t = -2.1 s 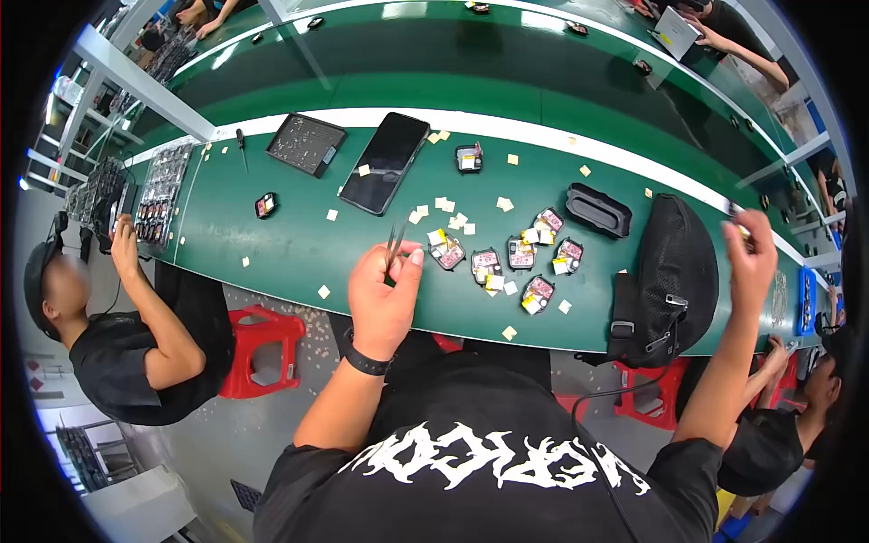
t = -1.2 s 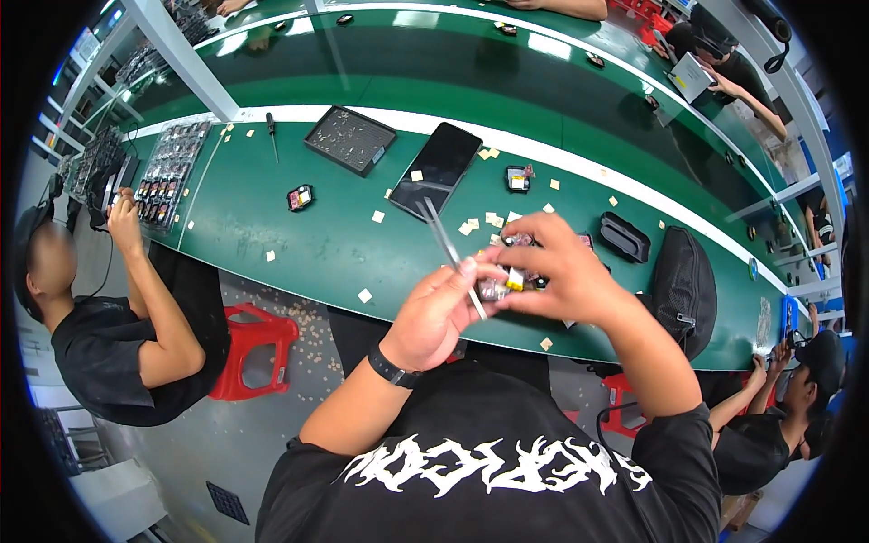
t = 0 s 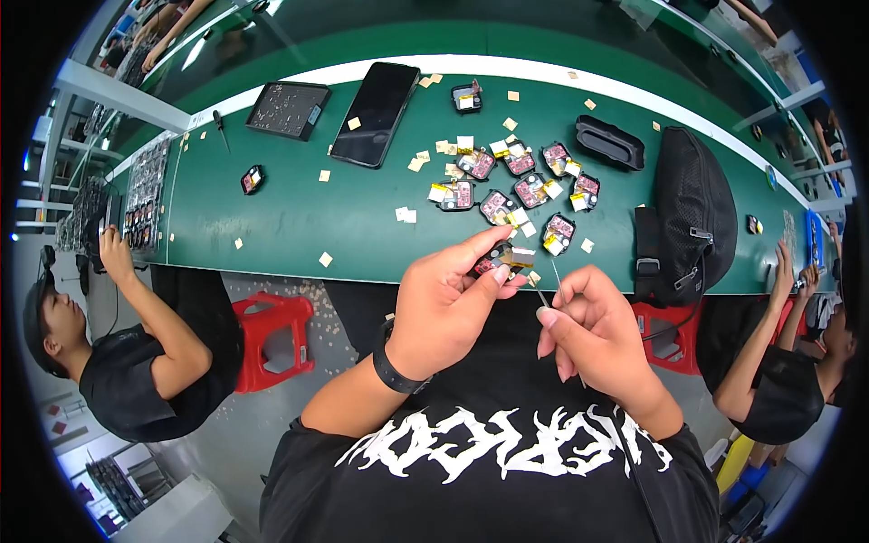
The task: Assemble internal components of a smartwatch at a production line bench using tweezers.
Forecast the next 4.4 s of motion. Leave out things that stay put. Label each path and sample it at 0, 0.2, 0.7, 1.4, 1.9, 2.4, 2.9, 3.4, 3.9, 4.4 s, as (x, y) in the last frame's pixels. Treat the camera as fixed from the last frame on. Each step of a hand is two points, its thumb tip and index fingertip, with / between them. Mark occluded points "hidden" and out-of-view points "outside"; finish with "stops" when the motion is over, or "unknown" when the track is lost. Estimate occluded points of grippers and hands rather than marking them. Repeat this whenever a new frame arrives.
metal tweezers: (559, 310) (563, 313) (584, 317) (604, 295) (601, 299) (595, 278) (589, 306) (582, 335) (564, 348) (563, 351)
open smartwatch case with battery: (497, 261) (519, 264) (522, 283) (530, 285) (534, 286) (532, 299) (509, 302) (528, 313) (540, 328) (536, 330)
left hand: (505, 273)/(505, 225) (512, 283)/(519, 230) (506, 297)/(528, 238) (508, 301)/(532, 259) (515, 301)/(541, 263) (518, 315)/(540, 273) (523, 301)/(529, 279) (503, 327)/(542, 265) (507, 347)/(553, 284) (505, 346)/(548, 286)
right hand: (545, 312)/(556, 303) (543, 310)/(561, 302) (556, 306)/(579, 297) (552, 306)/(555, 293) (549, 302)/(549, 289) (546, 292)/(572, 284) (587, 316)/(600, 308) (583, 346)/(596, 322) (587, 349)/(588, 333) (587, 348)/(588, 336)

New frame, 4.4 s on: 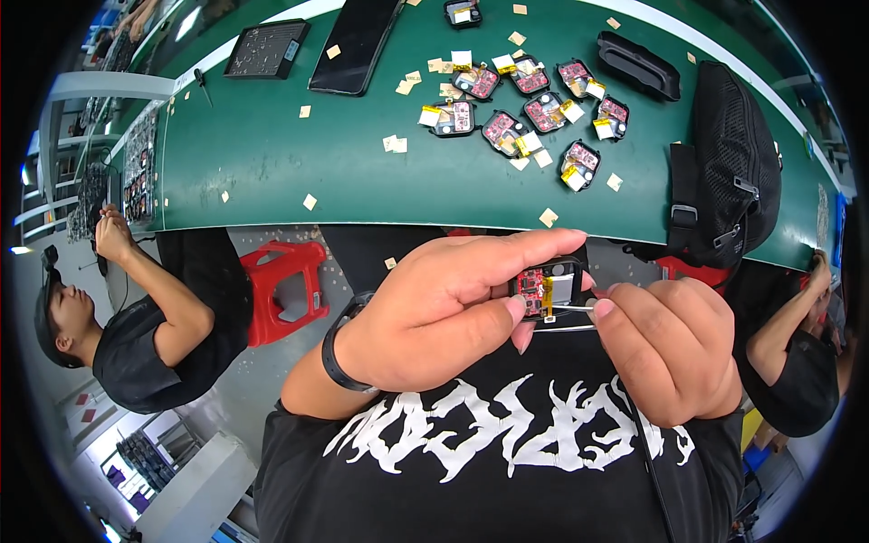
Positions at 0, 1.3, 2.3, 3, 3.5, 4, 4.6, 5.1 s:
metal tweezers: (581, 318) (562, 335) (572, 339) (549, 319) (642, 160) hidden hidden hidden
open smartwatch case with battery: (549, 288) (537, 293) (527, 283) (519, 273) (266, 166) (252, 122) hidden hidden
open smartwatch case with battery: (610, 118) (610, 118) (610, 118) (610, 118) (610, 118) (601, 192) (517, 190) (551, 176)
left hand: (508, 307)/(567, 232) (523, 325)/(563, 260) (468, 317)/(542, 245) (475, 308)/(549, 247) (271, 173)/(262, 160) (460, 192)/(478, 140) (492, 190)/(501, 159) (528, 174)/(539, 149)
right hand: (612, 315)/(615, 302) (596, 334)/(595, 322) (596, 346)/(602, 318) (582, 319)/(584, 306) (614, 166)/(632, 122) (603, 227)/(593, 163) (570, 216)/(565, 211) (572, 218)/(571, 221)

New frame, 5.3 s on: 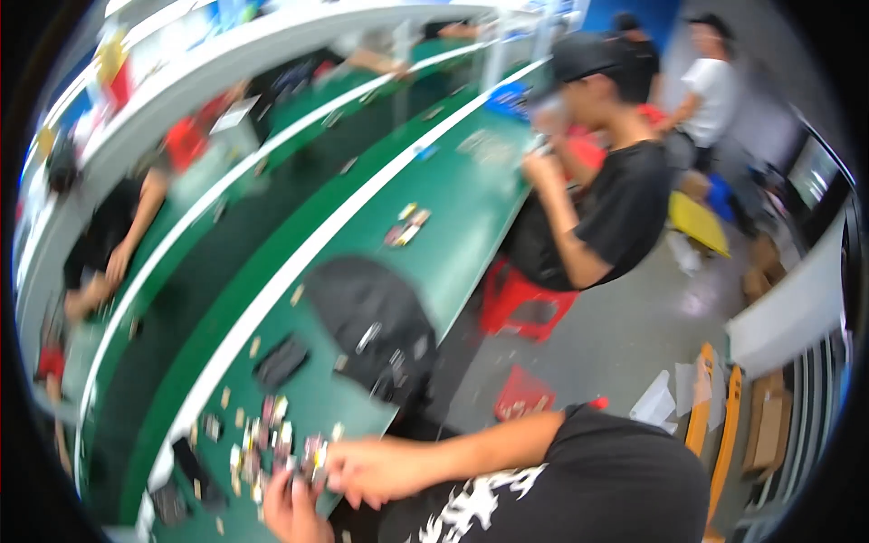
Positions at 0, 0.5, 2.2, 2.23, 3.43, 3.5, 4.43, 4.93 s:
metal tweezers: hidden (378, 447) (370, 449) (368, 450) hidden hidden (317, 450) (354, 425)
open smartwatch case with battery: (307, 468) (319, 463) (318, 479) (317, 480) (302, 498) (296, 503) (231, 525) (192, 541)
left hand: (294, 473)/(283, 455) (329, 466)/(320, 444) (335, 479)/(330, 455) (335, 479)/(330, 455) (310, 499)/(305, 472) (310, 499)/(305, 471) (255, 524)/(247, 509) (199, 540)/(190, 542)
right hand: (329, 479)/(337, 482) (355, 455)/(366, 448) (352, 466)/(347, 461) (351, 466)/(346, 461) (353, 483)/(317, 482) (351, 489)/(316, 485) (315, 461)/(294, 444) (349, 434)/(327, 410)

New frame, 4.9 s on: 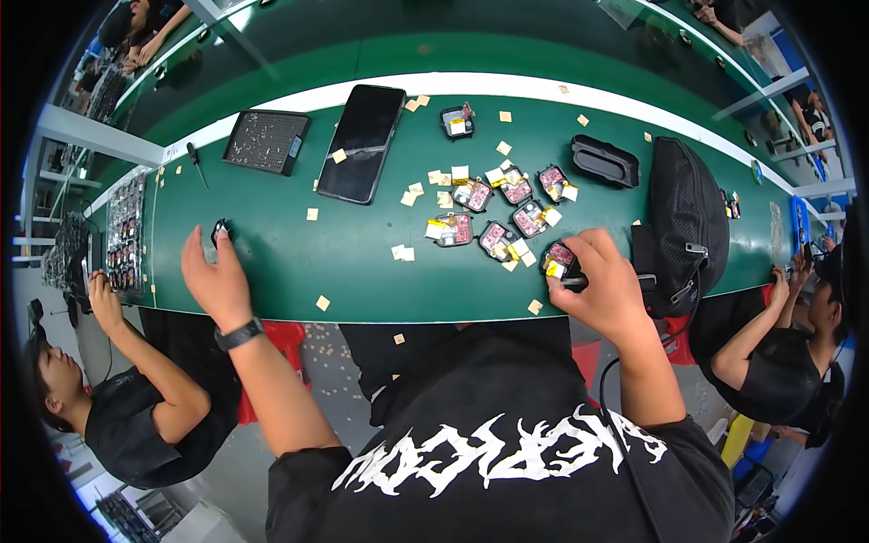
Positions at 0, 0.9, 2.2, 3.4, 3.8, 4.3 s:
metal tweezers: (576, 282) hidden (560, 333) (579, 334) (570, 323) (585, 321)
open smartwatch case with battery: (559, 262) (487, 305) (511, 319) (514, 330) (515, 319) (520, 316)
left hand: (223, 231)/(207, 226) (484, 323)/(483, 289) (485, 334)/(501, 308) (493, 338)/(504, 311) (506, 340)/(505, 314) (513, 333)/(511, 316)
right hand: (557, 283)/(568, 245) (531, 316)/(539, 344) (536, 341)/(550, 332) (552, 341)/(573, 330) (540, 344)/(543, 324) (540, 329)/(546, 324)

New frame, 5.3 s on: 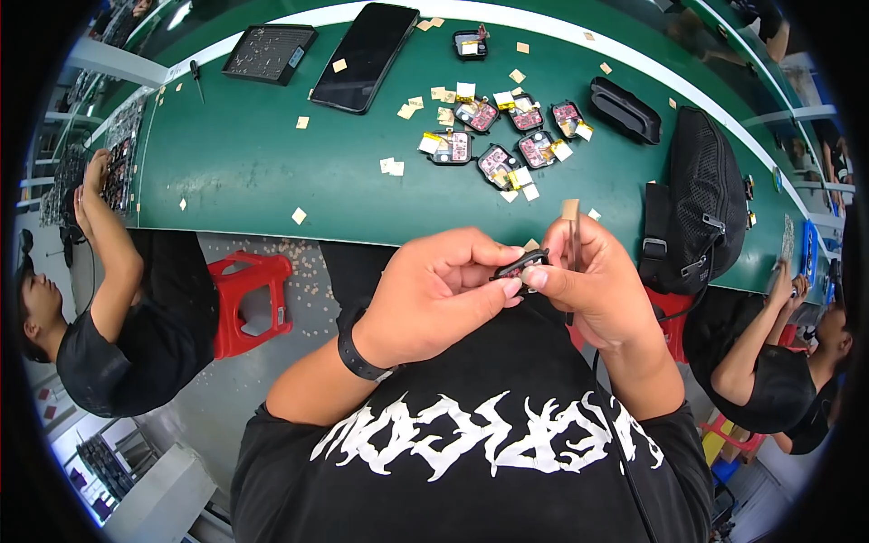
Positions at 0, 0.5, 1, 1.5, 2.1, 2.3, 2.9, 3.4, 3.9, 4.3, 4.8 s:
metal tweezers: (574, 244) (573, 333) (568, 345) (614, 333) (576, 326) (567, 331) (561, 333) (551, 339) (546, 337) (539, 341) (541, 342)
open smartwatch case with battery: (521, 266) (535, 281) (542, 271) (537, 266) (561, 298) (556, 300) (550, 299) (545, 306) (541, 306) stops
left hand: (506, 289)/(515, 262) (517, 285)/(525, 259) (527, 309)/(535, 256) (508, 274)/(525, 220) (530, 309)/(555, 251) (524, 307)/(553, 257) (514, 303)/(540, 258) (514, 310)/(541, 261) (506, 308)/(536, 265) stops
right hand: (527, 276)/(556, 268) (545, 310)/(564, 268) (530, 323)/(546, 284) (604, 343)/(615, 313) (603, 337)/(609, 313) (598, 340)/(602, 315) (592, 337)/(596, 317) (584, 346)/(584, 322) (580, 344)/(580, 323) (570, 349)/(568, 327) (572, 351)/(571, 325)

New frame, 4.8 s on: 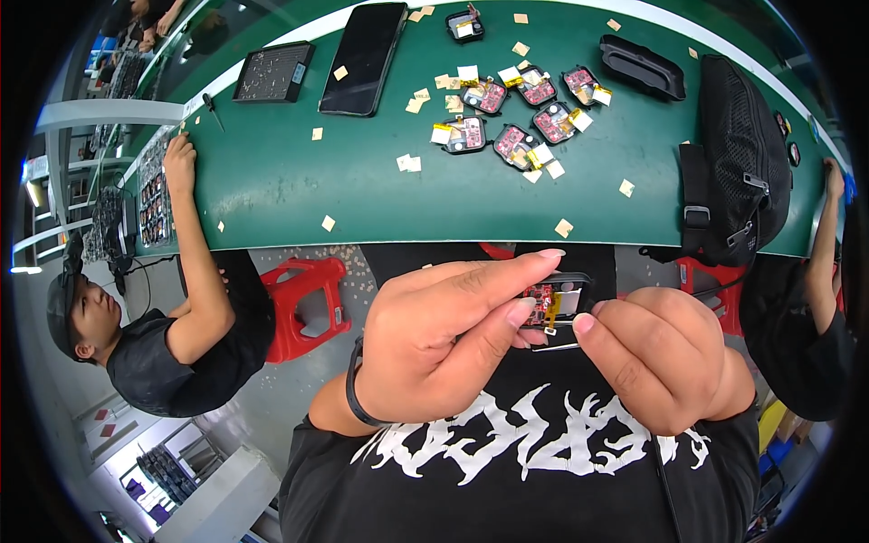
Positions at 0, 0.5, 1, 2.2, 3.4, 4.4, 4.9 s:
metal tweezers: (566, 334) (562, 334) (554, 334) (545, 329) (549, 178) (573, 278) (594, 275)
open smartwatch case with battery: (557, 301) (552, 301) (549, 302) (540, 298) (257, 174) hidden hidden
open smartwatch case with battery: (516, 147) (516, 147) (516, 147) (516, 147) (520, 151) (475, 199) (502, 220)
left hand: (518, 306)/(546, 255) (515, 306)/(543, 257) (512, 302)/(541, 254) (491, 300)/(520, 261) (251, 178)/(236, 169) (489, 215)/(487, 171) (491, 225)/(516, 182)
right hand: (603, 342)/(596, 316) (601, 341)/(593, 318) (590, 343)/(580, 320) (578, 335)/(576, 318) (523, 184)/(547, 143) (551, 271)/(567, 258) (559, 262)/(587, 250)

